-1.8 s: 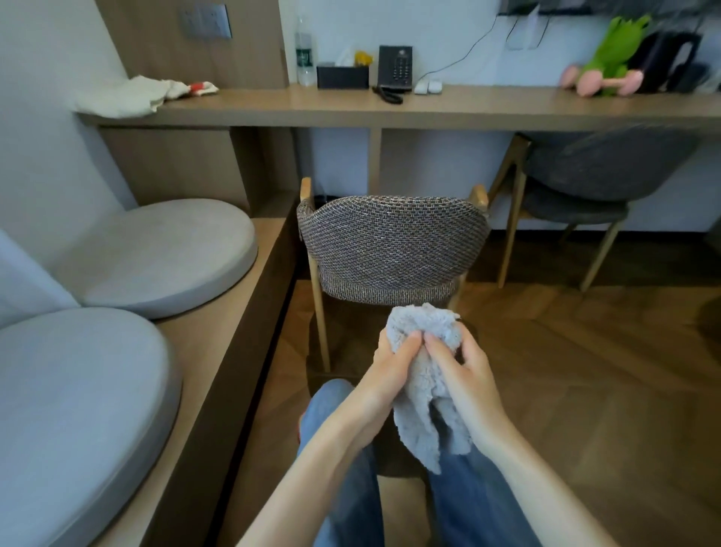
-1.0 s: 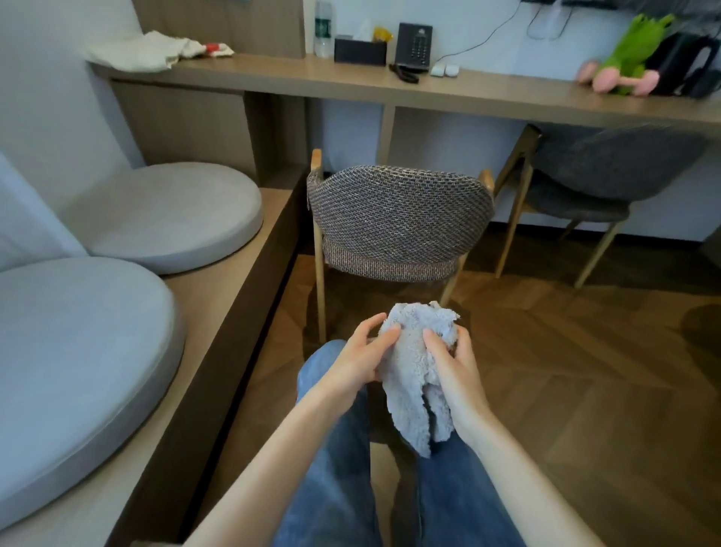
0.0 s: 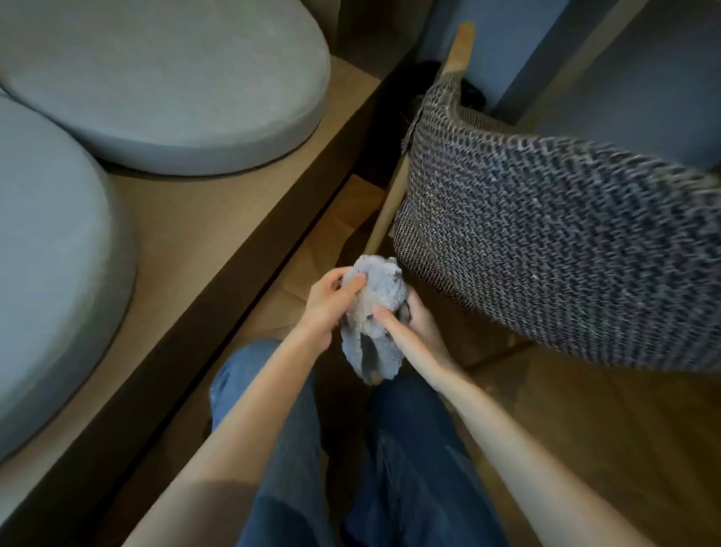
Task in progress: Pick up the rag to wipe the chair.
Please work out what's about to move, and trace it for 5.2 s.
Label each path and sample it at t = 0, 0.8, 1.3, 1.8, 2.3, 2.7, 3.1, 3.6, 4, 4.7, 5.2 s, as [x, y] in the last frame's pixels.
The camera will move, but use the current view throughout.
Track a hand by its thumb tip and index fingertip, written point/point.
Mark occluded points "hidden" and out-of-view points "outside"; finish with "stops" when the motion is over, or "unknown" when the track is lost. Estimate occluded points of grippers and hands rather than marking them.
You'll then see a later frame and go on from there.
light grey rag: [373, 310] [398, 255] [444, 296] [530, 347] [615, 367] [632, 337] [624, 335] [618, 328] [501, 375] [519, 354] [541, 367]
left hand: [364, 273]/[366, 272] [399, 232]/[406, 221] [437, 281]/[430, 276] [525, 335]/[517, 324] [597, 368]/[609, 341] [565, 357]/[602, 344] [553, 342]/[593, 328] [542, 341]/[583, 328] [526, 339]/[579, 330] [518, 340]/[580, 332] [520, 341]/[579, 332]
right hand: [373, 311]/[379, 280] [408, 271]/[406, 251] [472, 316]/[469, 298] [553, 366]/[559, 345] [631, 379]/[650, 365] [650, 356]/[668, 341] [611, 343]/[640, 331] [594, 335]/[614, 323] [510, 370]/[511, 365] [518, 357]/[535, 355] [552, 367]/[555, 349]

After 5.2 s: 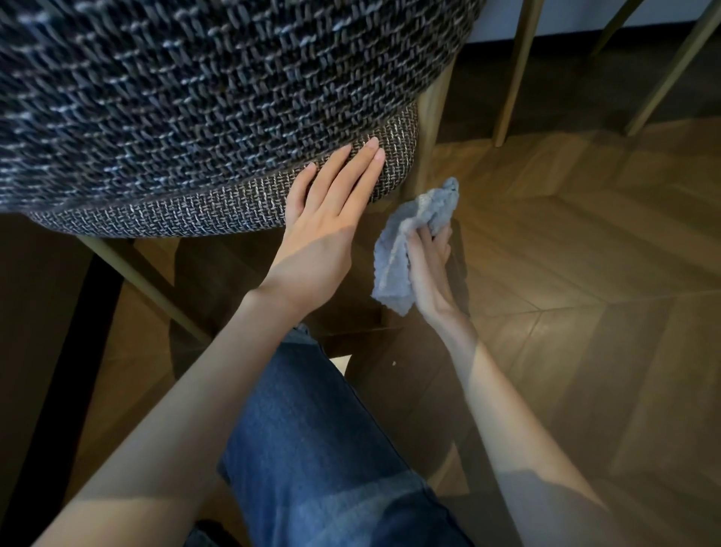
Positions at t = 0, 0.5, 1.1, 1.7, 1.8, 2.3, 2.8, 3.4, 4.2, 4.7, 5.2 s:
light grey rag: [408, 240] [402, 235] [387, 314] [411, 227] [366, 271] [56, 336] outside outside [37, 221] [132, 296] [175, 334]
left hand: [319, 224]/[373, 148] [322, 224]/[373, 146] [315, 229]/[374, 149] [321, 233]/[340, 175] [305, 283]/[309, 208] [77, 391]/[14, 339] outside outside [5, 180]/outside [123, 276]/[115, 270] [168, 319]/[168, 321]
right hand: [408, 229]/[419, 205] [375, 217]/[428, 211] [369, 293]/[403, 272] [384, 208]/[423, 180] [335, 263]/[370, 227] outside/[65, 258] [1, 312]/outside [5, 245]/outside [106, 292]/[77, 247] [160, 335]/[138, 317] [182, 350]/[177, 351]

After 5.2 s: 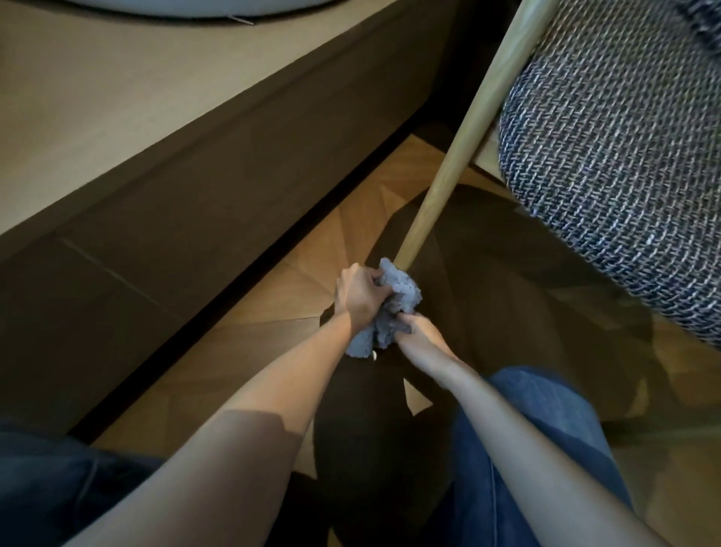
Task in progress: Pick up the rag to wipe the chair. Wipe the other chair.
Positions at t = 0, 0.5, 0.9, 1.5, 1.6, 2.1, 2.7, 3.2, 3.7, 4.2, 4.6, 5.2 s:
light grey rag: [388, 305] [431, 205] outside hidden hidden hidden hidden outside outside outside hidden hidden
left hand: [389, 285]/[386, 286] [425, 195]/[420, 172] outside unknown
right hand: [391, 328]/[379, 321] [413, 276]/[410, 234] [378, 116]/[384, 53] unknown

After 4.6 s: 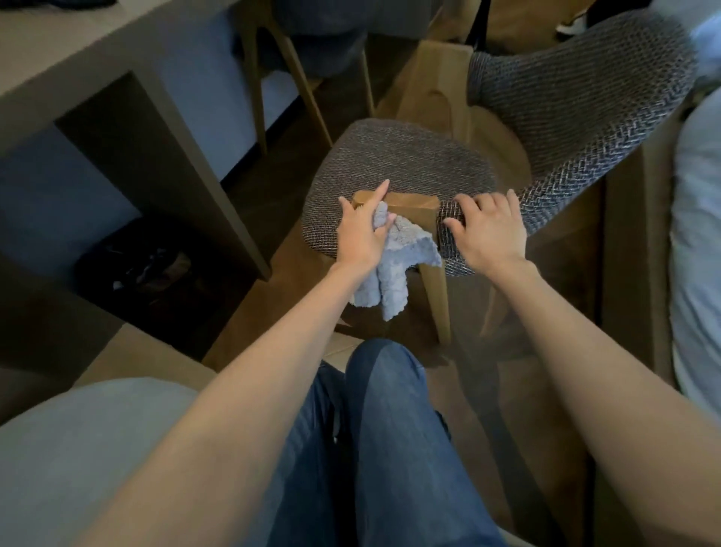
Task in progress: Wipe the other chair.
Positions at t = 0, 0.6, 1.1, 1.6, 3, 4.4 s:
light grey rag: [391, 259] [419, 308] [444, 360] [446, 331] [414, 353] [464, 312]
left hand: [394, 211]/[383, 178] [406, 246]/[390, 240] [444, 359]/[438, 301] [380, 318]/[391, 319] [361, 345]/[365, 316] [435, 273]/[457, 282]
right hand: [449, 216]/[462, 194] [436, 282]/[433, 265] [507, 296]/[498, 297] [472, 300]/[473, 313] [468, 371]/[461, 306] [464, 295]/[464, 275]

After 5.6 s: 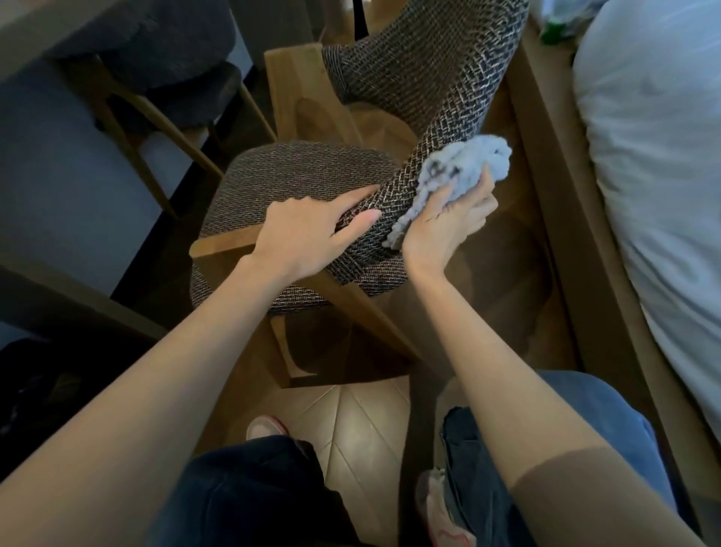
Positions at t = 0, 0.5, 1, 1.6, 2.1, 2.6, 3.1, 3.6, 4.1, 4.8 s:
light grey rag: [454, 178] [468, 130] [458, 199] [455, 181] [441, 203] [431, 239] [432, 209] [366, 222] [337, 226] [374, 246]
left hand: [373, 208]/[372, 173] [373, 207]/[370, 170] [373, 205]/[369, 173] [373, 205]/[367, 175] [367, 200]/[366, 176] [356, 189]/[368, 180] [356, 193]/[367, 184] [235, 256]/[230, 218] stops
right hand: [446, 177]/[474, 164] [431, 132]/[481, 112] [463, 200]/[481, 191] [452, 189]/[467, 176] [431, 215]/[460, 200] [428, 240]/[454, 229] [419, 217]/[444, 198] [343, 261]/[345, 212] [328, 279]/[319, 229] [376, 280]/[367, 259]

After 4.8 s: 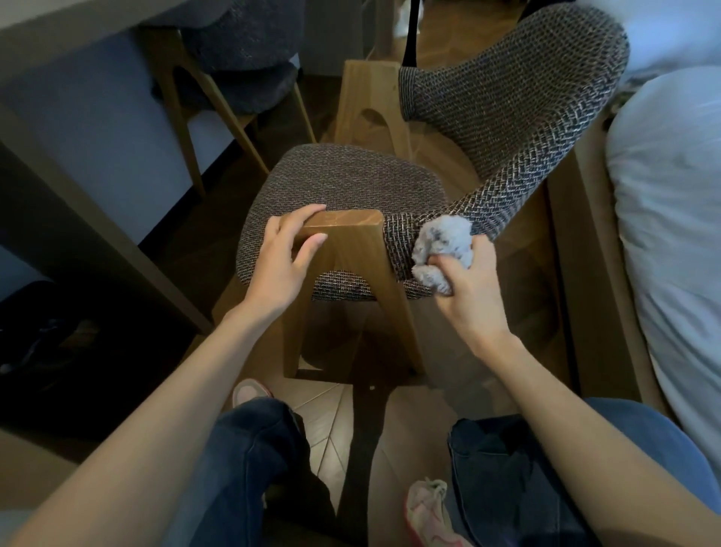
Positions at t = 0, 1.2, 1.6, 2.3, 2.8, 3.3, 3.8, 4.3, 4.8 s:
light grey rag: [442, 250] [373, 303] [395, 331] [406, 366] [430, 402] [417, 368] [404, 312] [411, 323] [419, 347]
left hand: [320, 229]/[319, 201] [299, 284]/[283, 261] [298, 296]/[279, 281] [392, 369]/[389, 359] [403, 408]/[378, 372] [384, 367]/[383, 364] [389, 311]/[372, 305] [400, 328]/[394, 326] [415, 357]/[408, 350]
right hand: [435, 281]/[433, 260] [379, 323]/[375, 299] [397, 346]/[403, 330] [422, 344]/[412, 352] [441, 376]/[426, 366] [452, 346]/[439, 343] [420, 298]/[434, 295] [421, 318]/[418, 315] [425, 351]/[421, 342]

